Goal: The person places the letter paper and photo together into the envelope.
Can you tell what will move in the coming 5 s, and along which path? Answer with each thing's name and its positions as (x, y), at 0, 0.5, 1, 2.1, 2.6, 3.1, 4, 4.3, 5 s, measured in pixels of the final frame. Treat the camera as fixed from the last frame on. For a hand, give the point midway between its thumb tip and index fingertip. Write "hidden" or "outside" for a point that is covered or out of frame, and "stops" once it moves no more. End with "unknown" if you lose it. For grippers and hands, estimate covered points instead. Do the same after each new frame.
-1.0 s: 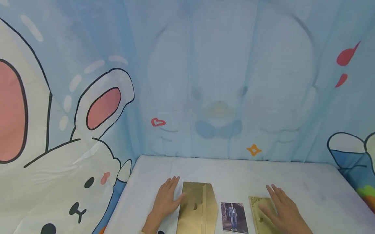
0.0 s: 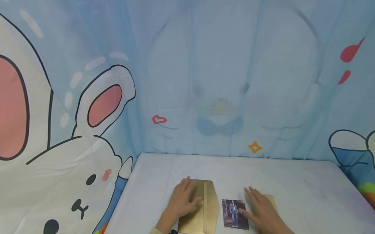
left hand: (208, 186) (212, 191) (217, 196) (218, 199) (217, 199) (217, 198) (215, 196) (215, 195) (212, 203)
right hand: (250, 196) (245, 202) (244, 207) (244, 204) (240, 201) (226, 204) (219, 207) stops

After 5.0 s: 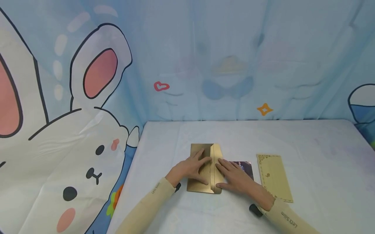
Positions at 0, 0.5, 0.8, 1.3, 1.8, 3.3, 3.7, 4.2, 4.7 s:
right hand: (226, 172) (226, 172) (227, 172) (228, 173) (229, 171) (233, 169) (246, 166) (251, 168) (252, 168)

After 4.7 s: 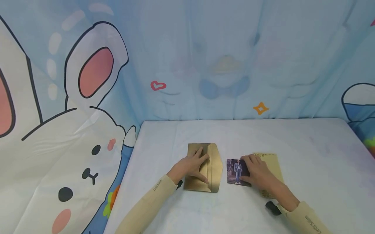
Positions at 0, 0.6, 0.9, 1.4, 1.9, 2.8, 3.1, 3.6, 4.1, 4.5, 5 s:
small portrait photo: (239, 172) (242, 173) (240, 171) (232, 170) (226, 169) (217, 170) (215, 170) (213, 170) (212, 169) (211, 169) (209, 168)
right hand: (249, 166) (255, 162) (256, 159) (248, 157) (243, 156) (234, 157) (232, 158) (228, 157) (226, 157) (223, 158) (219, 158)

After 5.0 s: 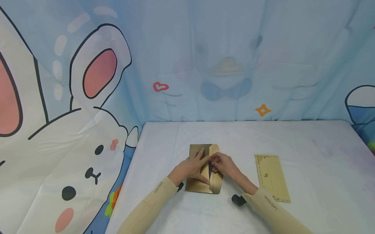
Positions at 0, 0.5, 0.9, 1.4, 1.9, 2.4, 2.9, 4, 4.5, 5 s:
right hand: (221, 159) (219, 159) (219, 158) (220, 157) (221, 158) (225, 158) (232, 159) (250, 161) (260, 161) (269, 162)

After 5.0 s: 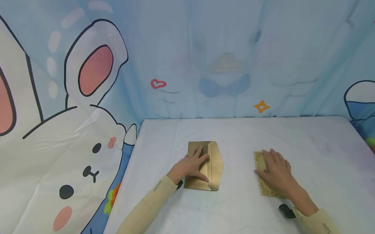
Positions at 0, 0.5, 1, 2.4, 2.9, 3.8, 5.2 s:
tan decorated letter paper: (270, 174) (270, 174) (269, 172) (267, 168) (258, 167) (243, 164) (223, 166)
right hand: (267, 159) (274, 159) (275, 158) (281, 156) (272, 156) (258, 154) (239, 157)

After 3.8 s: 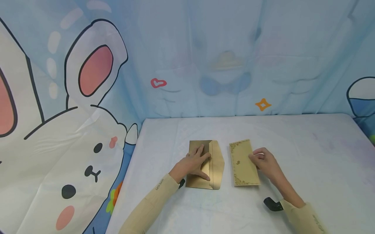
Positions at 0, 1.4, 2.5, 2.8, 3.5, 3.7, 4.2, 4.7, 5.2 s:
tan decorated letter paper: (244, 163) (224, 165) (219, 163) stops
right hand: (259, 153) (240, 156) (236, 156) (236, 156) (236, 156) (236, 156) (236, 155) (236, 156) (234, 158)

